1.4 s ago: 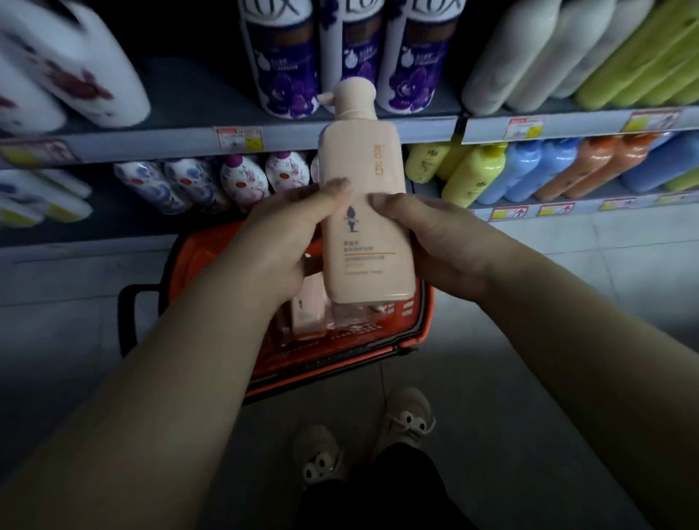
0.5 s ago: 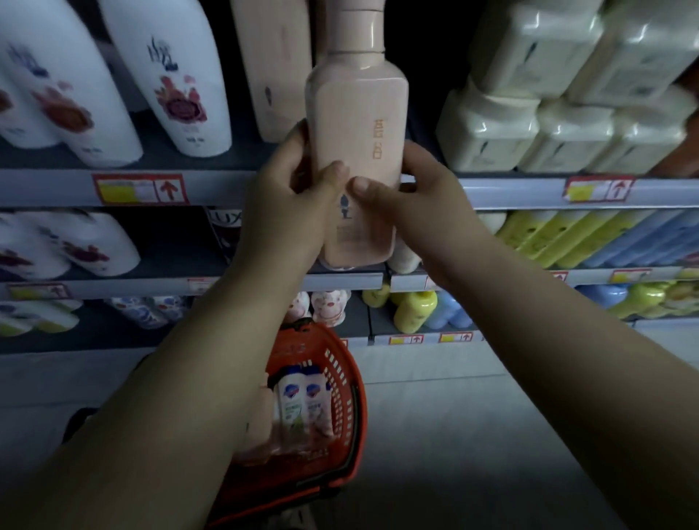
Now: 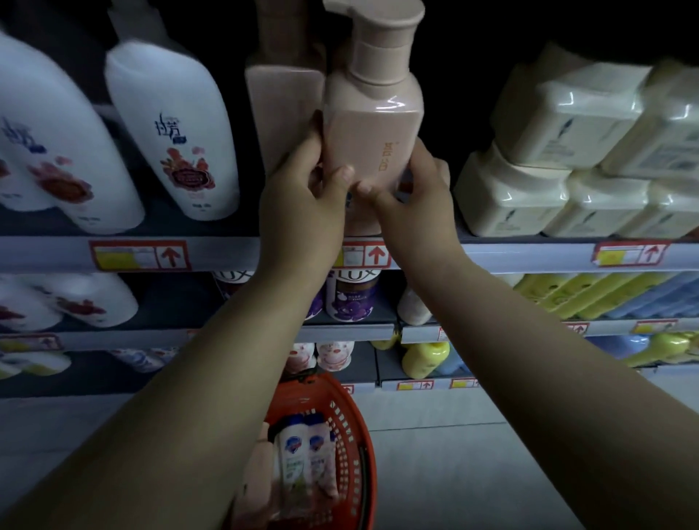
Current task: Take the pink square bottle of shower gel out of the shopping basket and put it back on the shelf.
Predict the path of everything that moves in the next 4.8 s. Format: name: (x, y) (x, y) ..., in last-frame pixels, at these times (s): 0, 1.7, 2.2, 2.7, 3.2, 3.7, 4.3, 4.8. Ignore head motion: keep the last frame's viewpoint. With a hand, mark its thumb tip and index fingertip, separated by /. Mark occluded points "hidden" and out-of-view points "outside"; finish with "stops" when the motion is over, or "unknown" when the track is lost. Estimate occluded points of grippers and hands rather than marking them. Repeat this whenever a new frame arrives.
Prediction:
pink square pump bottle: (369, 140) (343, 147) stops
pink square pump bottle: (255, 481) (255, 481) (255, 481) (255, 481) (252, 486) (242, 515) (329, 490) (427, 383)
left hand: (347, 166)/(329, 114) (305, 309)/(297, 275) unknown
right hand: (364, 185)/(383, 140) (309, 314)/(327, 281) (248, 424)/(260, 401) (252, 474)/(270, 458) (261, 479)/(259, 484) (259, 499)/(250, 509) (352, 464)/(352, 478) (440, 361)/(446, 357)

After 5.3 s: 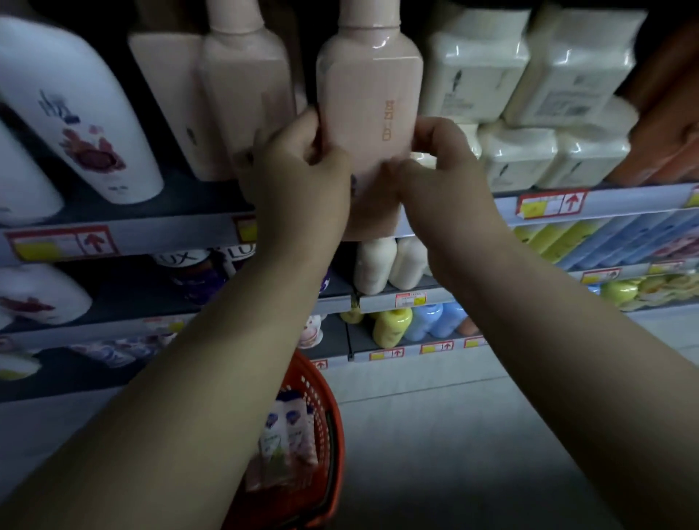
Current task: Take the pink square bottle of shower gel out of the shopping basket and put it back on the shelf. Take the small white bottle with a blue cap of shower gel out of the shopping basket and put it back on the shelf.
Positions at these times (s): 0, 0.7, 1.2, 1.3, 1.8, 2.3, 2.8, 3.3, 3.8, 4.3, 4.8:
pink square pump bottle: (368, 129) (358, 92) (358, 97) (357, 98) (359, 131) stops
white Safeguard bottle with blue cap and green label: (273, 441) (273, 441) (273, 441) (273, 441) (273, 441) (273, 441) (273, 441) (273, 441) (270, 438) (219, 451) outside
left hand: (335, 151)/(347, 152) (336, 150)/(309, 77) (354, 164)/(344, 103) (345, 178)/(351, 108) (260, 298)/(260, 244) (122, 400)/(143, 352) (173, 412)/(187, 386) (249, 425)/(257, 424) (261, 429)/(270, 430) (207, 443)/(219, 433) outside/(25, 459)
right hand: (397, 159)/(389, 134) (352, 159)/(370, 107) (350, 156)/(380, 116) (354, 165)/(377, 122) (297, 314)/(306, 273) (187, 403)/(201, 365) (215, 424)/(229, 402) (272, 424)/(282, 417) (273, 426)/(274, 430) (227, 430)/(221, 437) (35, 484)/outside

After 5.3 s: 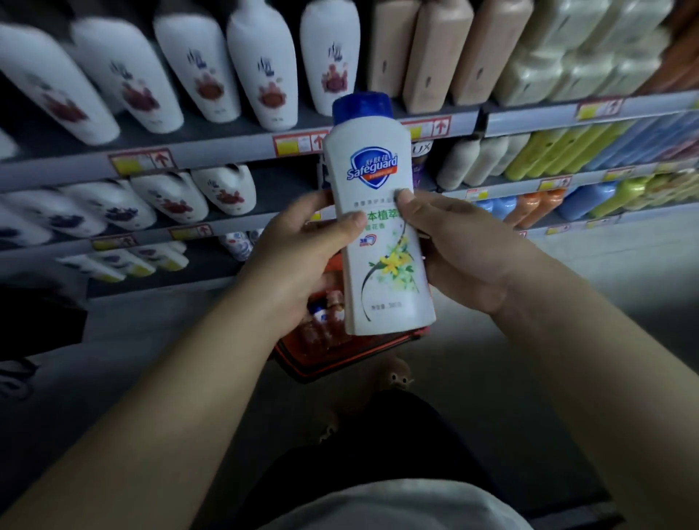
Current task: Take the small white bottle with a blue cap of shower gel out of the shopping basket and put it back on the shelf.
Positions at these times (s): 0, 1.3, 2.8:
white Safeguard bottle with blue cap and green label: (378, 219) outside outside
left hand: (364, 215)/(358, 191) outside outside
right hand: (392, 195)/(361, 208) outside outside

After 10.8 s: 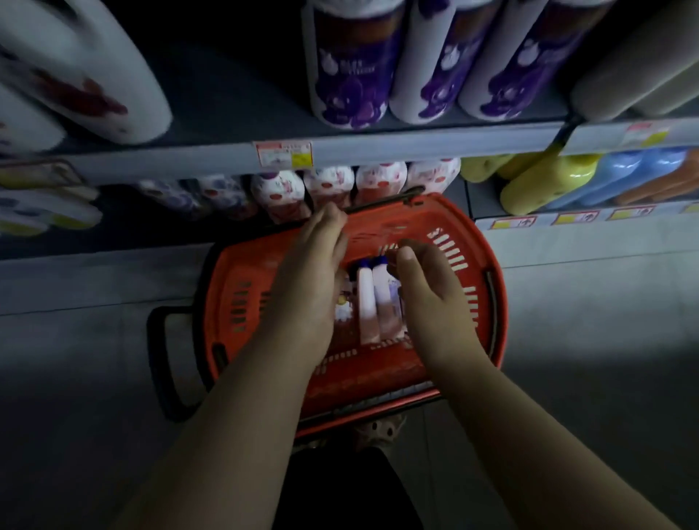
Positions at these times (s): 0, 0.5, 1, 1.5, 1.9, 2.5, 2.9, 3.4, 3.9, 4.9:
white Safeguard bottle with blue cap and blue label: (367, 304) (367, 304) (367, 302) (362, 309) (375, 329) hidden hidden hidden hidden hidden
left hand: (333, 204)/(335, 192) (351, 266)/(351, 269) (363, 289)/(368, 291) (344, 298)/(353, 287) (359, 312)/(377, 302) unknown
right hand: (402, 244)/(390, 238) (374, 290)/(387, 283) (362, 289)/(371, 296) (360, 305)/(361, 304) (379, 318)/(369, 327) unknown

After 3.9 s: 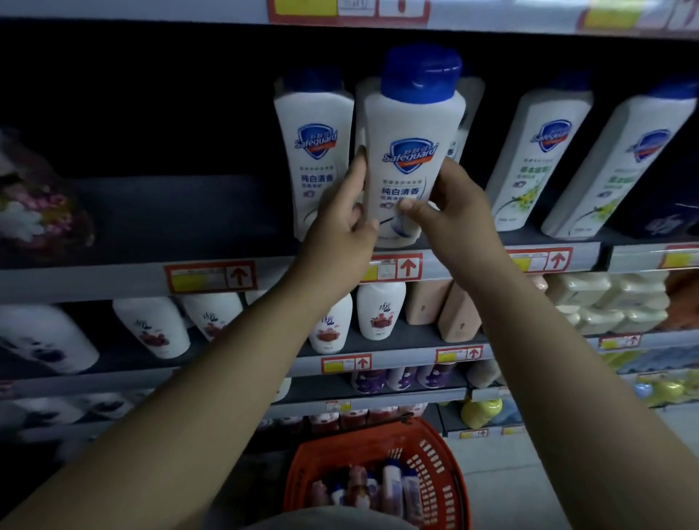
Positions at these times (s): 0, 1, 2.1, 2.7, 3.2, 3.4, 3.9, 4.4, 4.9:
left hand: (375, 216)/(363, 143) (372, 229)/(367, 175) (411, 393)/(418, 368) (387, 428)/(390, 420) (391, 468)/(397, 471) (385, 480)/(387, 481) (390, 485)/(396, 486) (384, 473)/(389, 475) (390, 483)/(393, 479)
right hand: (404, 203)/(404, 166) (416, 198)/(425, 175) (430, 403)/(430, 383) (408, 442)/(410, 435) (399, 474)/(400, 478) (393, 481)/(399, 484) (388, 483)/(395, 485) (391, 474)/(385, 477) (398, 484)/(386, 486)

